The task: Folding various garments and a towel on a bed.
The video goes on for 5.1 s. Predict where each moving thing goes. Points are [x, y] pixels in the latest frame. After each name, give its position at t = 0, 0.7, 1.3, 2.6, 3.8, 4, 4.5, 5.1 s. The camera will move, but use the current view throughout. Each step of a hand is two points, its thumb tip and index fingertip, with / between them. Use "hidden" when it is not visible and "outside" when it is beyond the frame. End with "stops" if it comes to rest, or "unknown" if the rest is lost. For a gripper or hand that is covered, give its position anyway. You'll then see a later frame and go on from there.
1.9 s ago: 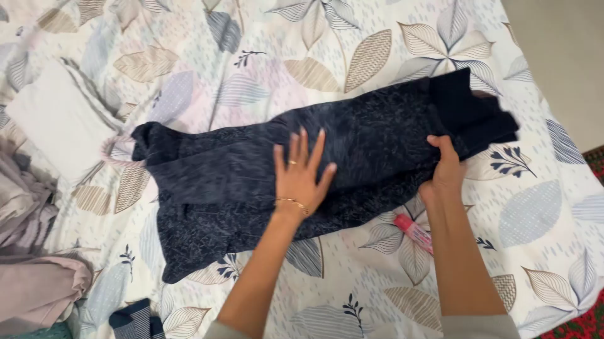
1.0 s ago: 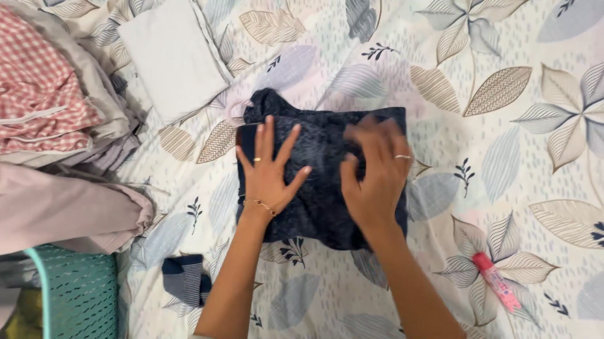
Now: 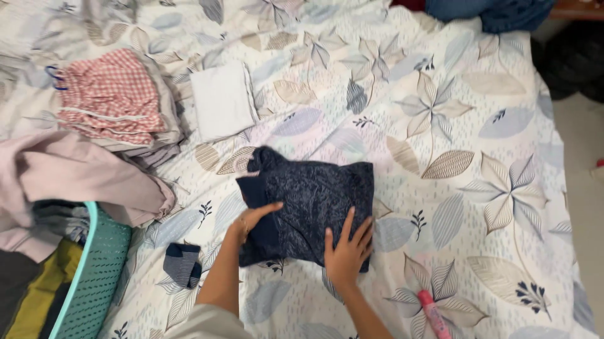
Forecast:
navy patterned sweatshirt: [310, 209] [304, 141] [301, 70] [284, 60] stops
mustard-yellow shorts: [38, 287] [38, 287] [38, 287] [38, 287] outside [49, 267] [281, 266] [334, 299]
left hand: [279, 207]/[266, 208] [283, 167]/[300, 166] [318, 84]/[332, 88] [53, 276]/[58, 265] outside [47, 261]/[32, 221] [322, 236]/[336, 176] [417, 312]/[466, 304]
right hand: [328, 230]/[352, 211] [326, 157]/[351, 142] [295, 74]/[300, 46] [58, 285]/[59, 272] outside [74, 255]/[59, 231] [344, 237]/[332, 207] [363, 238]/[350, 235]

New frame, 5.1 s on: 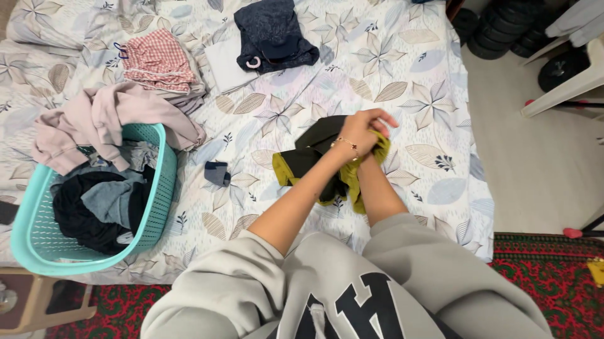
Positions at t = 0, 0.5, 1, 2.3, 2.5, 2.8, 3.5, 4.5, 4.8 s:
mustard-yellow shorts: [326, 160] [320, 144] [322, 136] [272, 114] [278, 104] [277, 114] [283, 126] [279, 148] [304, 141]
left hand: [369, 137]/[392, 125] [334, 118]/[321, 88] [327, 99]/[335, 100] [182, 89]/[197, 83] [205, 67]/[212, 61] [277, 82]/[282, 73] [272, 119]/[266, 109] [283, 94]/[292, 101] [341, 106]/[342, 116]
right hand: [341, 126]/[332, 124] [321, 125]/[311, 126] [315, 114]/[305, 118] [366, 82]/[365, 90] [366, 88]/[381, 100] [286, 117]/[304, 81] [279, 81]/[286, 84] [299, 114]/[294, 121] [301, 118]/[288, 126]

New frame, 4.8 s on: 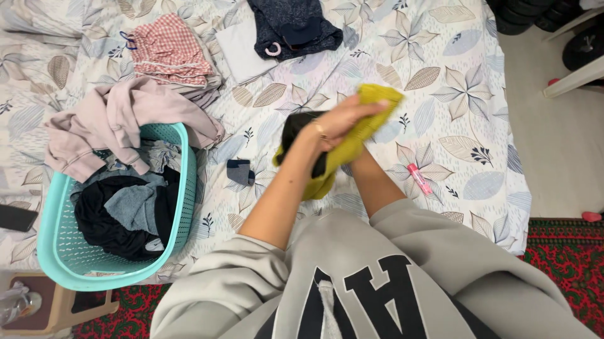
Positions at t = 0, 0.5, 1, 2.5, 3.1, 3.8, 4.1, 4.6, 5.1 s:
mustard-yellow shorts: [340, 141] [384, 142] [311, 124] [273, 139] [273, 157] [280, 145] [277, 125] [285, 121] [289, 120]
left hand: [386, 105]/[382, 115] [404, 93]/[408, 94] [259, 77]/[270, 72] [213, 105]/[192, 118] [256, 195]/[246, 184] [205, 152]/[193, 155] [176, 88]/[175, 87] [188, 82]/[198, 78] [192, 85]/[181, 89]
right hand: [329, 114]/[315, 123] [350, 103]/[334, 108] [345, 100]/[330, 101] [345, 126]/[332, 125] [319, 131]/[325, 118] [361, 101]/[363, 91] [376, 106]/[362, 93] [384, 108]/[368, 99] [391, 103]/[392, 101]

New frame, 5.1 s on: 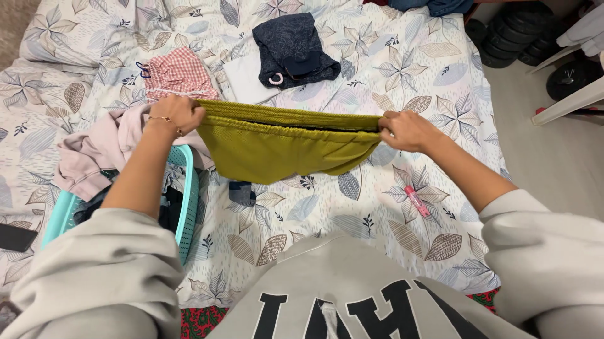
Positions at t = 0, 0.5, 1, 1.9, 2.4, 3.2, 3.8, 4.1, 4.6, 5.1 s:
mustard-yellow shorts: [288, 143] [352, 98] [375, 118] [353, 168] [355, 159] [350, 170] [350, 174] [357, 175] [351, 178] [351, 178]
left hand: [199, 109]/[189, 113] [311, 8]/[284, 8] [304, 58]/[304, 43] [308, 149]/[297, 134] [334, 146]/[330, 130] [341, 206]/[331, 189] [300, 212]/[282, 201] [330, 223]/[319, 206] [298, 236]/[283, 224] [292, 237]/[280, 242]
right hand: [384, 129]/[385, 128] [449, 96]/[459, 84] [348, 172]/[342, 162] [345, 147]/[353, 132] [342, 137]/[348, 121] [345, 189]/[352, 171] [389, 196]/[408, 183] [367, 213]/[376, 196] [419, 224]/[431, 211] [439, 235]/[448, 239]

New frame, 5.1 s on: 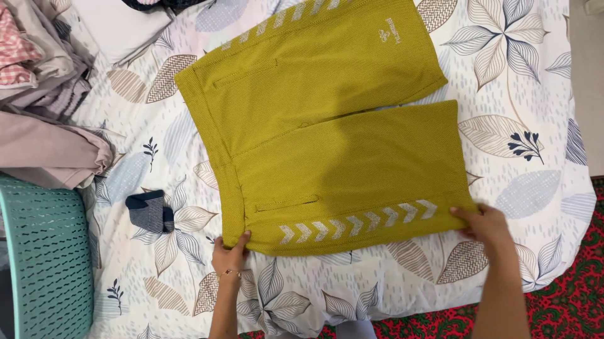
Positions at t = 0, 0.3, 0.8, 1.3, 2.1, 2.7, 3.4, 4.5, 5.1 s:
mustard-yellow shorts: [326, 132] [328, 123] [327, 77] [306, 47] [308, 63] [295, 66] [265, 83] [272, 86] [217, 107]
left hand: [247, 233]/[233, 238] [219, 205]/[219, 202] [194, 106]/[188, 106] [222, 36]/[182, 11] [218, 66]/[192, 42] [223, 67]/[223, 60] [214, 79]/[207, 72] [223, 82]/[224, 100] [135, 101]/[159, 102]
right hand: [455, 208]/[465, 208] [484, 156]/[476, 149] [462, 28]/[460, 29] outside [387, 29]/[420, 14] [355, 38]/[362, 26] [210, 109]/[216, 84] [292, 72]/[326, 50] [233, 49]/[226, 60]

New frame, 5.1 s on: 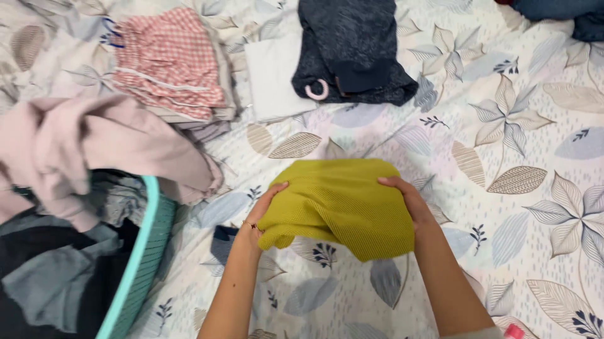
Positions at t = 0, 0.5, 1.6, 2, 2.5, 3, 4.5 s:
mustard-yellow shorts: [338, 205] [190, 100] [175, 81] stops
grey underwear with blue print: [123, 202] [123, 202] [123, 202] [140, 202] [143, 223] [356, 263] [397, 230]
left hand: [286, 183]/[297, 186] [73, 66]/[120, 79] [46, 240]/[29, 228] [127, 233]/[111, 211] [133, 238]/[91, 213] [350, 256]/[342, 240] [283, 208]/[290, 192]
right hand: [383, 180]/[366, 179] [238, 63]/[235, 67] [108, 148]/[101, 133] [155, 217]/[158, 214] [133, 217]/[131, 209] [394, 250]/[387, 227] [531, 230]/[556, 226]

